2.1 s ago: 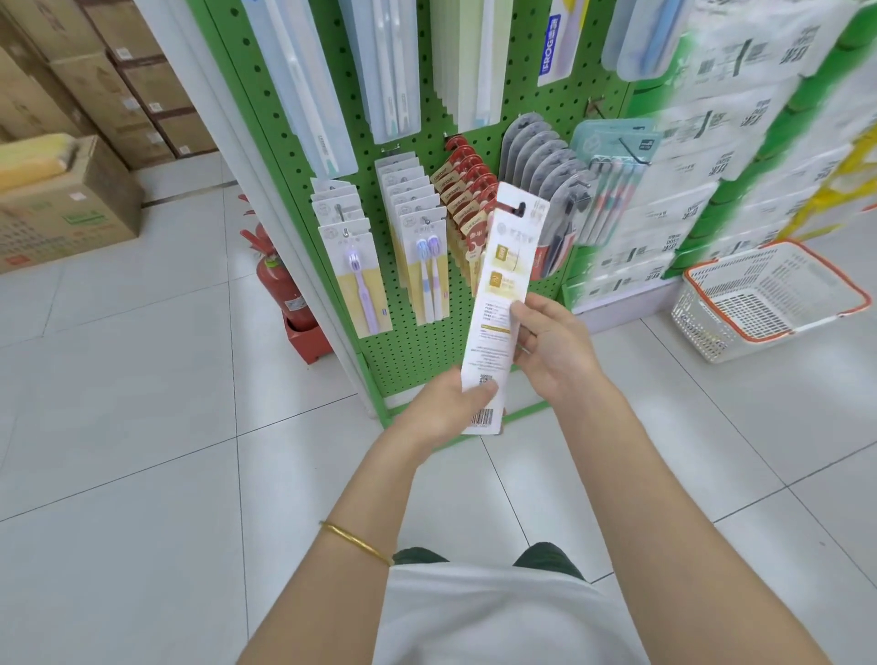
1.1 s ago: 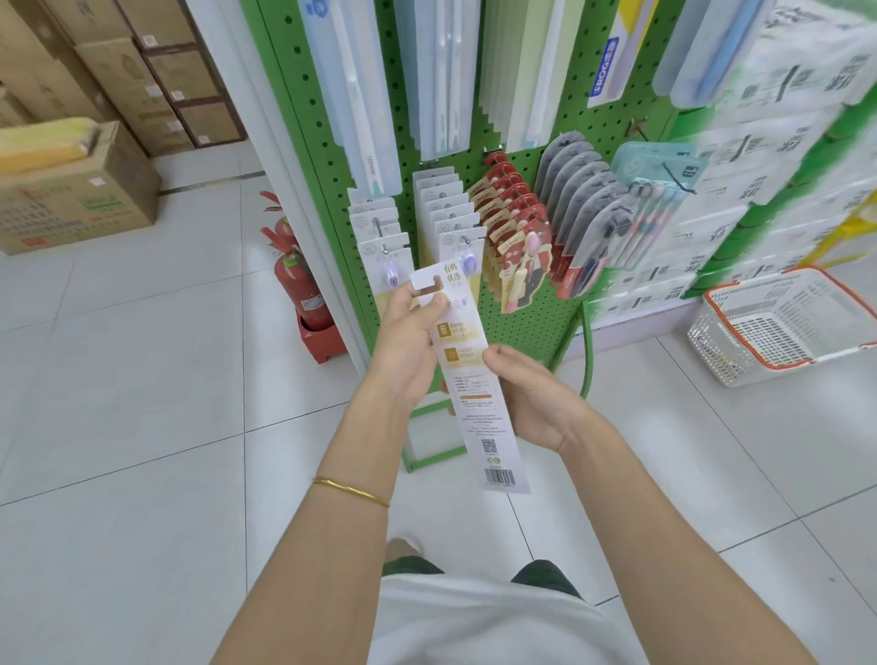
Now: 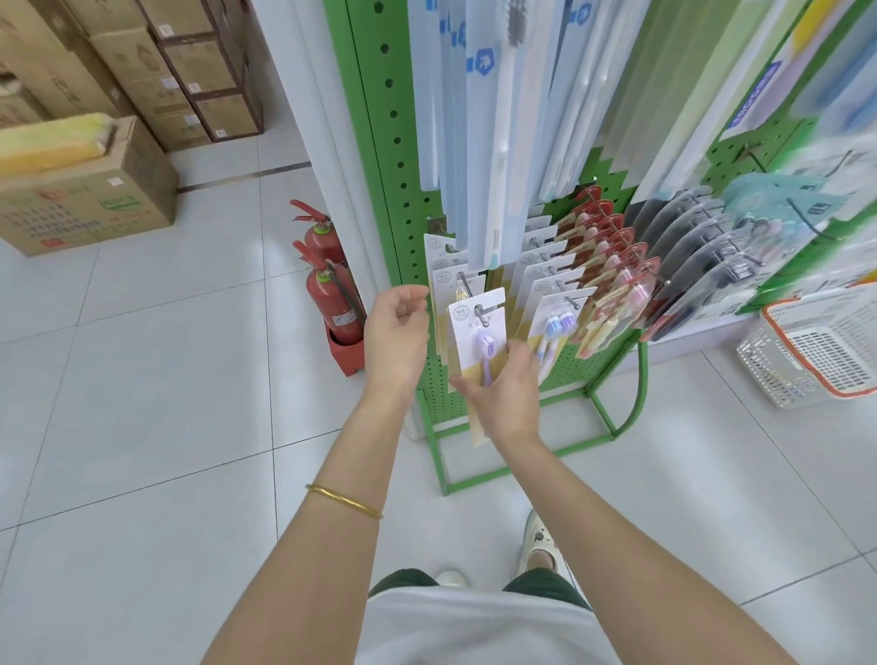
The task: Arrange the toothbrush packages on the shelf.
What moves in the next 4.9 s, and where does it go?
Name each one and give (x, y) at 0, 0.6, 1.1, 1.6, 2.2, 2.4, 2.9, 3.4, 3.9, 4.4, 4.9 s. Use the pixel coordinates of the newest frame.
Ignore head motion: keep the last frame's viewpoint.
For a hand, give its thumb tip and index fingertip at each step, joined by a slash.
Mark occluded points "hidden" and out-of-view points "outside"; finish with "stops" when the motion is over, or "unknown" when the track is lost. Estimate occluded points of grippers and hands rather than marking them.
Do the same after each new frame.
purple toothbrush package: (484, 362) (478, 349) (474, 345) (462, 339) stops
yellow toothbrush package: (449, 299) (448, 291) (441, 300) (406, 383) (597, 522) (639, 525) (705, 463) (719, 443) (685, 451) (655, 495) (560, 491)
left hand: (416, 313)/(425, 287) (439, 274)/(444, 261) (425, 272)/(429, 271) (380, 355)/(383, 356) (525, 404)/(531, 402) (601, 411)/(536, 374) (728, 528)/(688, 430) (706, 569)/(679, 437) (682, 476)/(677, 468) (637, 401)/(630, 382) (538, 399)/(542, 376)
right hand: (451, 375)/(501, 345) (444, 369)/(492, 342) (451, 383)/(503, 340) (458, 414)/(502, 372) (593, 466)/(596, 481) (630, 457)/(642, 473) (717, 417)/(727, 422) (739, 402)/(728, 411) (683, 434)/(681, 417) (654, 471)/(658, 460) (554, 465)/(518, 434)

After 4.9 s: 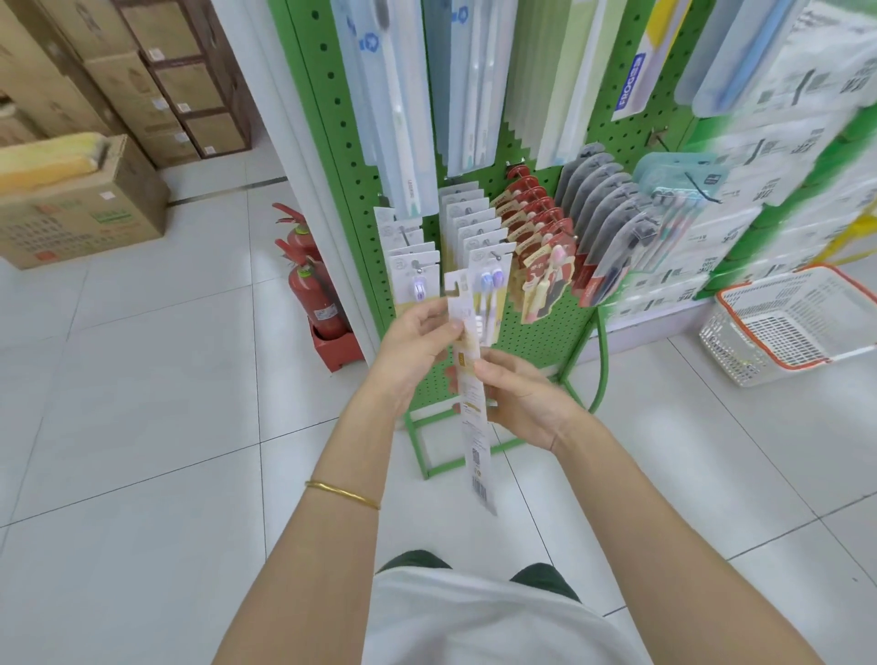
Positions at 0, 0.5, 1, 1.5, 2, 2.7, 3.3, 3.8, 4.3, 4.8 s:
yellow toothbrush package: (471, 391) (436, 346) (421, 317) (420, 303) stops
pink toothbrush package: hidden hidden hidden (398, 238) (390, 246) (362, 359) (483, 419) (557, 369) (579, 349) (538, 355)
left hand: (458, 324)/(462, 307) (381, 308)/(389, 295) (359, 275)/(364, 263) (382, 227)/(381, 216) (372, 221)/(378, 222) (309, 315)/(320, 311) (423, 335)/(392, 324) (578, 396)/(544, 341) (604, 466)/(566, 367) (539, 374)/(544, 373)
right hand: (460, 363)/(447, 359) (408, 340)/(456, 315) (396, 319)/(440, 306) (396, 318)/(442, 299) (399, 327)/(447, 301) (407, 368)/(441, 344) (484, 387)/(488, 407) (573, 342)/(570, 344) (593, 324)/(576, 337) (553, 346)/(551, 333)

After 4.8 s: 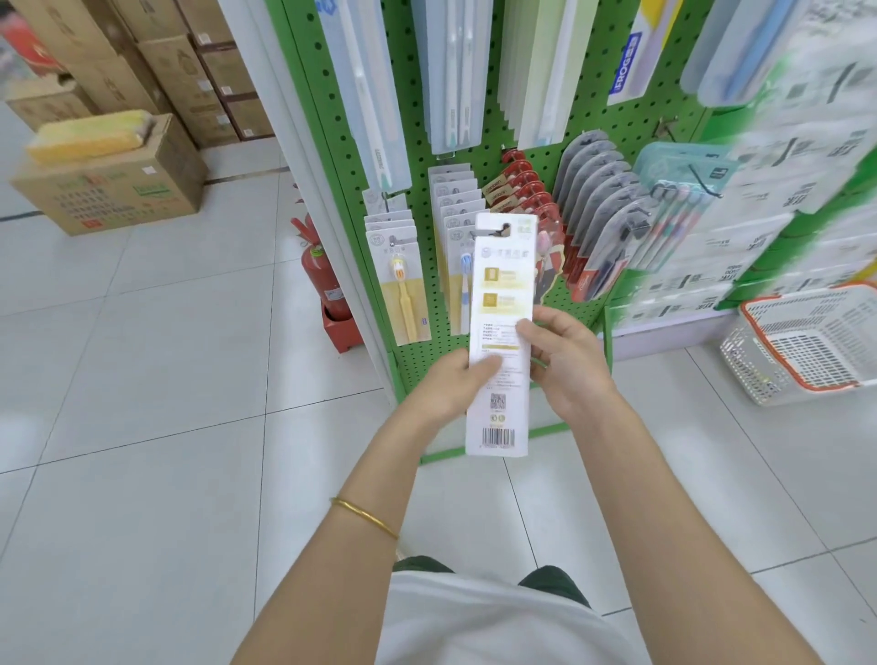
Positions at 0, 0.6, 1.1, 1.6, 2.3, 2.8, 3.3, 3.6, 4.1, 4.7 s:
pink toothbrush package: (500, 336) (461, 365) (412, 333) (393, 306) (388, 273) (386, 274) (387, 270) (384, 272) (394, 270) (394, 270)
blue toothbrush package: (382, 208) (382, 208) (382, 208) (382, 208) (382, 208) (379, 206) (372, 209) (350, 256) (382, 370) (477, 412)
left hand: (498, 354)/(507, 354) (426, 284)/(441, 281) (363, 280)/(376, 274) (348, 265)/(362, 259) (336, 224)/(344, 214) (364, 192)/(369, 184) (346, 194)/(357, 199) (312, 228)/(321, 233) (309, 315)/(319, 314) (442, 329)/(389, 307)
right hand: (515, 327)/(513, 314) (465, 338)/(442, 347) (392, 328)/(425, 297) (380, 316)/(428, 290) (378, 296)/(415, 280) (386, 302)/(426, 286) (392, 301)/(428, 291) (391, 307)/(437, 288) (404, 349)/(400, 361) (472, 369)/(471, 392)

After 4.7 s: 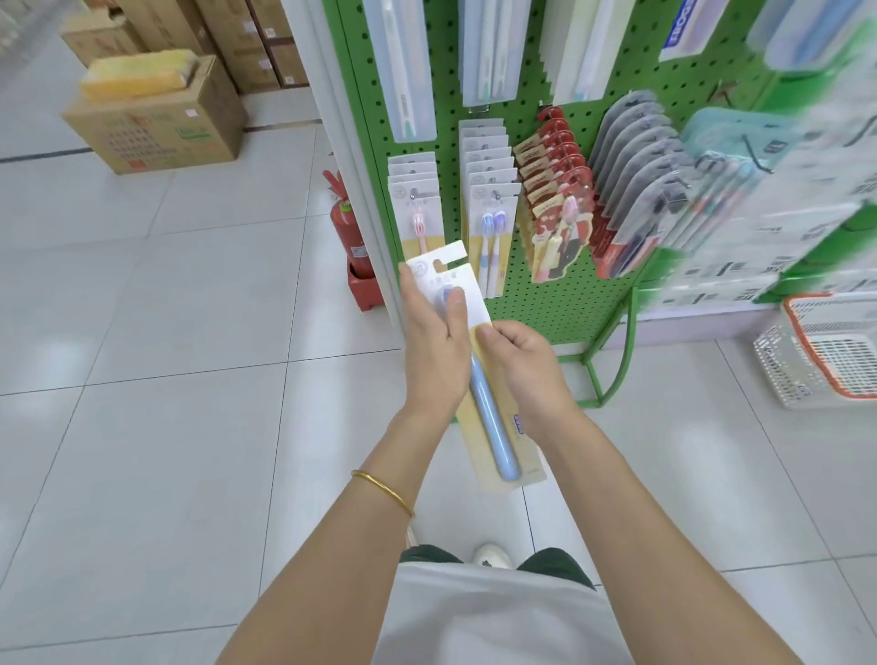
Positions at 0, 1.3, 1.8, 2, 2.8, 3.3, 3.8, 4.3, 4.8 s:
blue toothbrush package: (478, 370) (516, 296) (484, 333) (479, 345) (465, 348) (430, 295) (423, 285) (420, 266) (418, 255)
left hand: (451, 285)/(403, 259) (509, 385)/(515, 354) (477, 277)/(478, 270) (456, 249)/(458, 243) (457, 244)/(463, 230) (407, 232)/(417, 215) (409, 235)/(421, 218) (396, 226)/(403, 219) (395, 227)/(404, 223)
right hand: (478, 328)/(475, 351) (523, 292)/(518, 281) (495, 311)/(488, 308) (488, 325)/(485, 321) (464, 332)/(440, 323) (403, 294)/(442, 273) (386, 269)/(432, 255) (386, 257)/(438, 252) (411, 248)/(433, 214)

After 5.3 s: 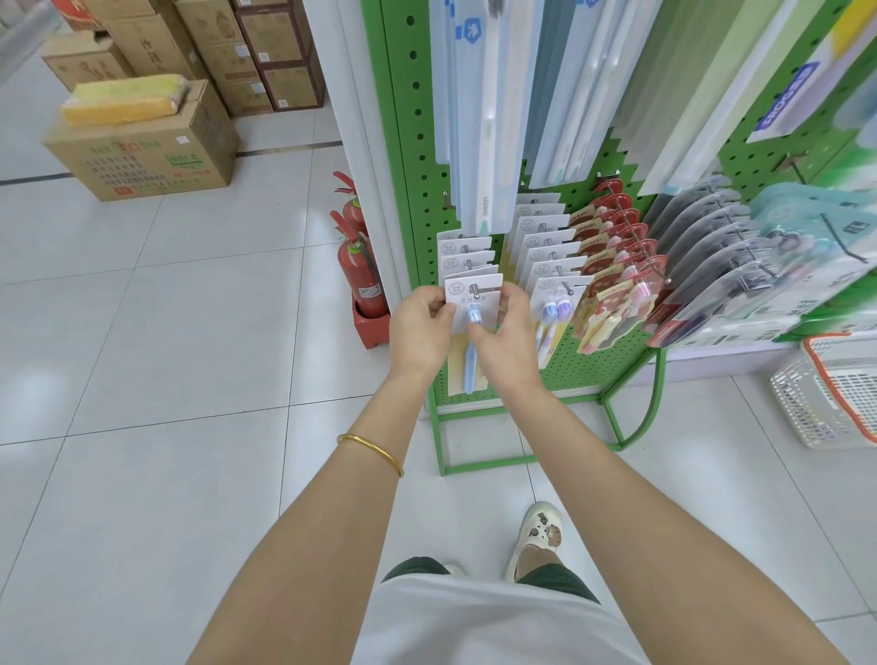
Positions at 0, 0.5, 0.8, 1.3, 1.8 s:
left hand: (445, 304)/(454, 297) (441, 297)/(446, 289) (440, 298)/(443, 285) (438, 298)/(434, 277) (437, 308)/(449, 266)

